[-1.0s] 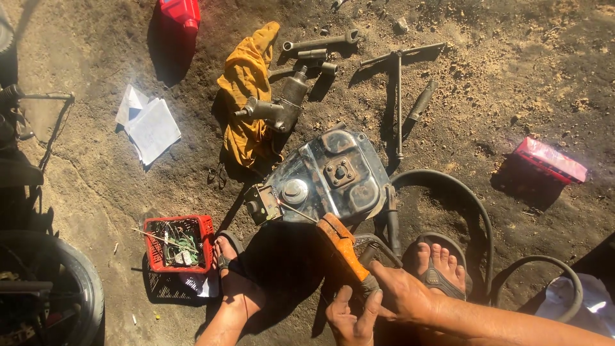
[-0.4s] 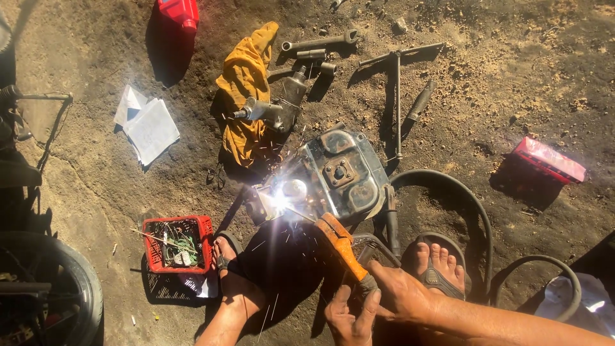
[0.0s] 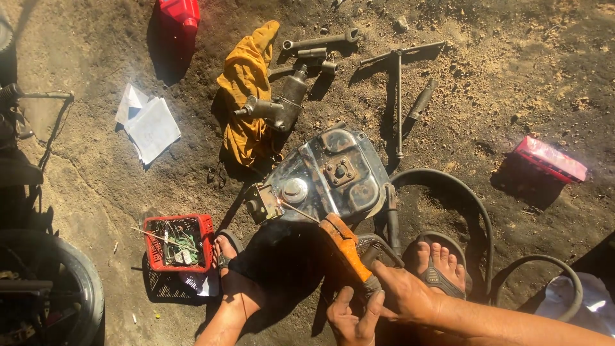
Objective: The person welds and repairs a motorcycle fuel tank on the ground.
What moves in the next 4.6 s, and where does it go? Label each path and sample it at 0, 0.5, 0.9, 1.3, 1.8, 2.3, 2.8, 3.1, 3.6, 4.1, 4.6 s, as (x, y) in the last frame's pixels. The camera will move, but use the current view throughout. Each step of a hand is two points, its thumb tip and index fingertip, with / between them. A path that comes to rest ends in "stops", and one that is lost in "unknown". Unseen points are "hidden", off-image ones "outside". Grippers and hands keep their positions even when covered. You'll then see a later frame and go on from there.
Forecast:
left hand: (377, 301)/(376, 296) (377, 294)/(371, 287) (377, 298)/(371, 285) (380, 303)/(380, 296) (376, 296)/(372, 290) (376, 295)/(371, 285) (378, 295)/(371, 289) (377, 294)/(372, 287) (378, 296)/(370, 282) (377, 303)/(377, 296) (375, 298)/(368, 281)

